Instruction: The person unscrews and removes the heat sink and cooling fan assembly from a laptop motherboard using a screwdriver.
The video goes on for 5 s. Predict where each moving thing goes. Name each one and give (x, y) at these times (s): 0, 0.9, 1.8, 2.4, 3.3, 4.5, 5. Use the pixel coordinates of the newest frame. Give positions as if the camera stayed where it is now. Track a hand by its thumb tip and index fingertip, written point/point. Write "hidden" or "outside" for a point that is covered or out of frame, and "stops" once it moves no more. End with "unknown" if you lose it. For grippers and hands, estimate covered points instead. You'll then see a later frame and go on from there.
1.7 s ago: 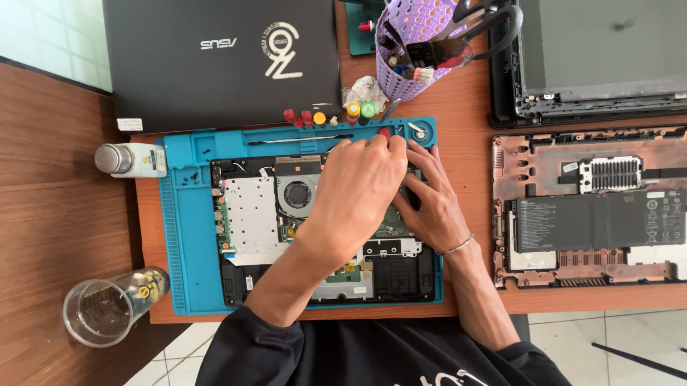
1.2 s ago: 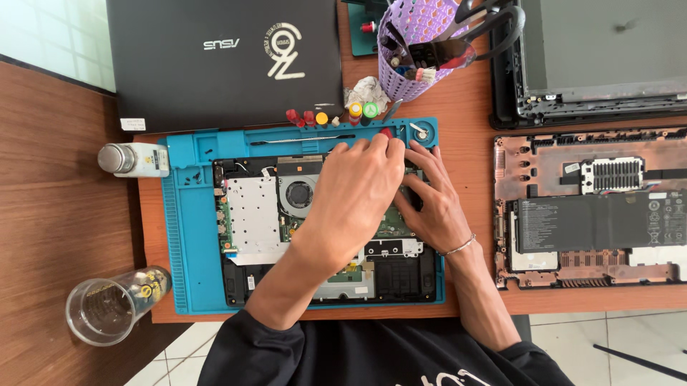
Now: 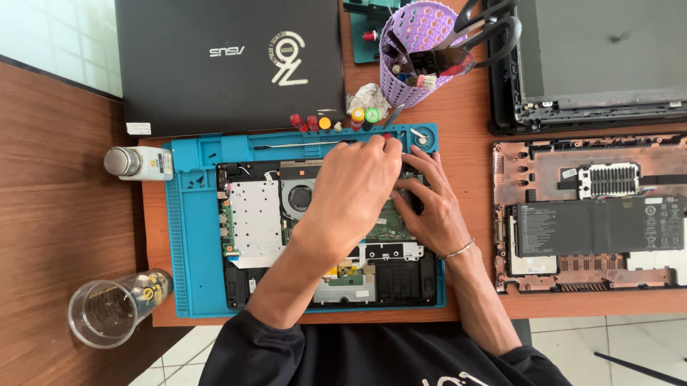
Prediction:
left hand: (382, 178)/(386, 159) (383, 175)/(385, 162) (384, 177)/(387, 160) (396, 176)/(385, 157) (396, 172)/(380, 160) (375, 183)/(381, 158) (376, 183)/(379, 157)

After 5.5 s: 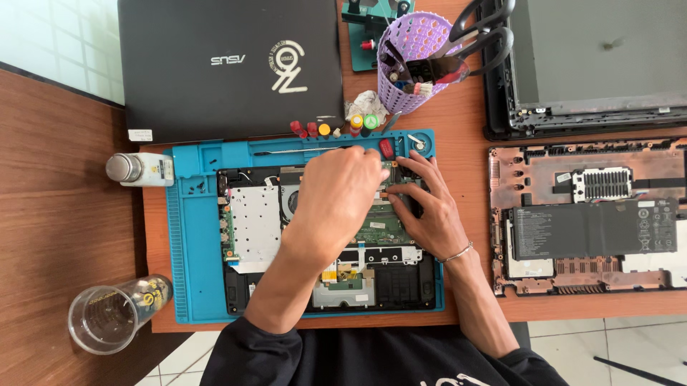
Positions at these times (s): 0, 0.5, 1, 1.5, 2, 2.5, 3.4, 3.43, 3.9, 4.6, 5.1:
green-handled screwdriver: hidden hidden hidden (328, 190) (216, 217) (187, 210) (200, 218) (201, 218) (198, 215) (213, 206) (205, 206)
left hand: (379, 179)/(369, 171) (368, 178)/(364, 170) (359, 178)/(356, 172) (321, 193)/(312, 188) (209, 225)/(209, 212) (183, 219)/(180, 209) (200, 224)/(197, 200) (200, 223)/(197, 199) (201, 218)/(196, 195) (216, 212)/(205, 172) (206, 214)/(201, 174)

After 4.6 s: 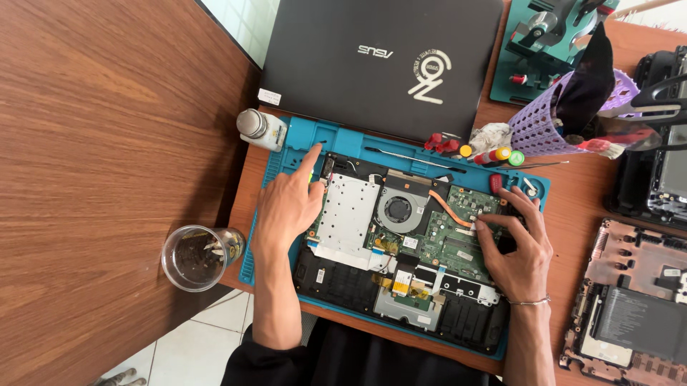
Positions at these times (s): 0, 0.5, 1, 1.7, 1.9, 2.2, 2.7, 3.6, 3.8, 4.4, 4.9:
green-handled screwdriver: (311, 177) (307, 175) (302, 172) (303, 197) (303, 197) (306, 193) (309, 192) (309, 187) (307, 184) (348, 194) (354, 194)
left hand: (314, 184)/(315, 143) (305, 182)/(311, 143) (304, 178)/(303, 140) (313, 195)/(306, 197) (313, 193)/(306, 197) (315, 192)/(306, 199) (319, 189)/(310, 193) (317, 185)/(312, 183) (319, 184)/(315, 180) (358, 196)/(355, 192) (364, 196)/(361, 192)
right hand: (480, 223)/(484, 215) (479, 223)/(483, 216) (481, 224)/(483, 216) (500, 235)/(509, 223) (504, 235)/(510, 222) (507, 234)/(513, 222) (490, 242)/(498, 223) (489, 242)/(495, 229) stops

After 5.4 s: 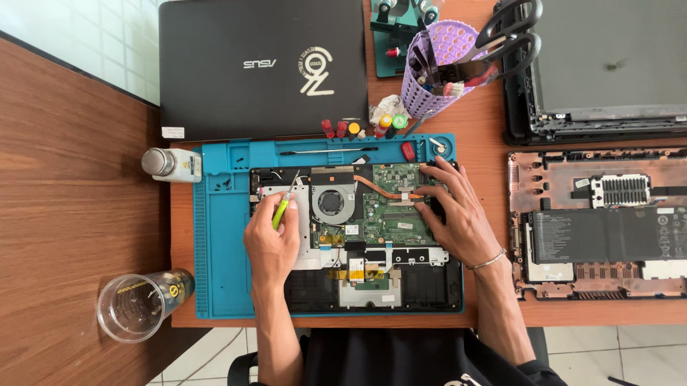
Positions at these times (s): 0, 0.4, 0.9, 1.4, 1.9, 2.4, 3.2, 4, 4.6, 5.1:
green-handled screwdriver: (283, 204) (286, 199) (299, 189) (300, 188) (297, 190) (296, 188) (294, 195) (294, 211) (362, 202) (470, 232)
copper-pipe heat sink: (370, 186) (370, 186) (370, 186) (370, 186) (370, 186) (370, 185) (365, 202) (374, 206) (445, 211) (550, 234)
left hand: (293, 202)/(291, 200) (294, 198)/(290, 191) (308, 189)/(304, 176) (310, 189)/(305, 174) (310, 188)/(305, 174) (310, 187)/(304, 177) (310, 192)/(306, 194) (314, 209)/(308, 207) (383, 205)/(378, 201) (487, 236)/(486, 226)
right hand: (417, 207)/(417, 192) (418, 208)/(417, 192) (417, 207)/(417, 193) (418, 207)/(418, 193) (419, 206)/(417, 192) (424, 199)/(423, 195) (434, 197)/(429, 192) (454, 197)/(445, 184) (545, 227)/(529, 197) (654, 242)/(637, 213)

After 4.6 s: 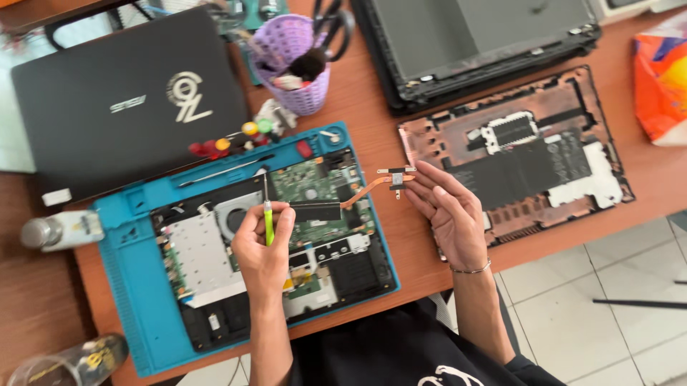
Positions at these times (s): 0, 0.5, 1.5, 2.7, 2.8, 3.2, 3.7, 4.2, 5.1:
green-handled screwdriver: (268, 214) (375, 212) (434, 203) (426, 203) (424, 203) (370, 210) (274, 234) (226, 256) (217, 258)
copper-pipe heat sink: (355, 198) (452, 192) (488, 179) (489, 180) (489, 180) (490, 164) stops
left hand: (290, 211)/(286, 209) (390, 211)/(391, 202) (434, 205)/(433, 187) (429, 205)/(427, 188) (424, 205)/(424, 188) (383, 206)/(376, 208) (287, 225)/(283, 223) (233, 248)/(235, 239) (227, 252)/(227, 238)
right hand: (438, 187)/(421, 163) (537, 172)/(519, 150) (586, 133)/(554, 132) (581, 136)/(562, 132) (584, 137)/(564, 133) (548, 156)/(533, 156) (452, 171)/(447, 174) (373, 192)/(372, 179) (287, 246)/(265, 191)

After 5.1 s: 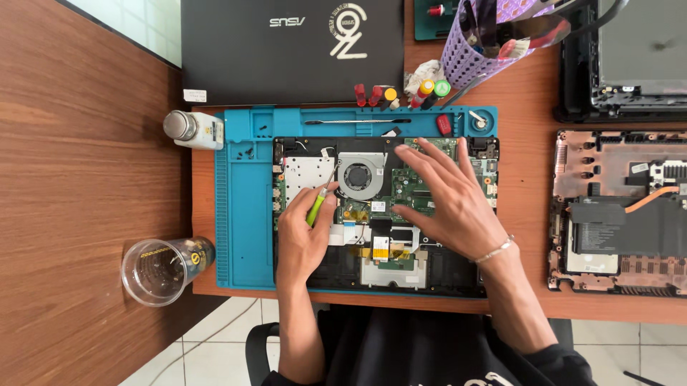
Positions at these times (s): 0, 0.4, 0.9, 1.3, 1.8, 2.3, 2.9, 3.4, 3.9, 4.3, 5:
green-handled screwdriver: (320, 198) (318, 199) (318, 198) (317, 198) (320, 191) (318, 192) (322, 197) (321, 196) (320, 196) (321, 196) (328, 223)
left hand: (332, 196)/(334, 182) (332, 197)/(335, 182) (332, 196)/(335, 180) (331, 195)/(335, 178) (332, 188)/(339, 173) (330, 188)/(339, 173) (334, 194)/(339, 179) (334, 193)/(339, 178) (331, 194)/(339, 179) (331, 194)/(335, 175) (350, 228)/(341, 206)
right hand: (394, 211)/(399, 148) (383, 199)/(383, 145) (379, 201)/(377, 145) (378, 203)/(374, 148) (389, 189)/(380, 147) (388, 184)/(380, 146) (383, 183)/(377, 148) (385, 186)/(382, 146) (386, 187)/(382, 144) (386, 188)/(379, 145) (376, 229)/(376, 207)

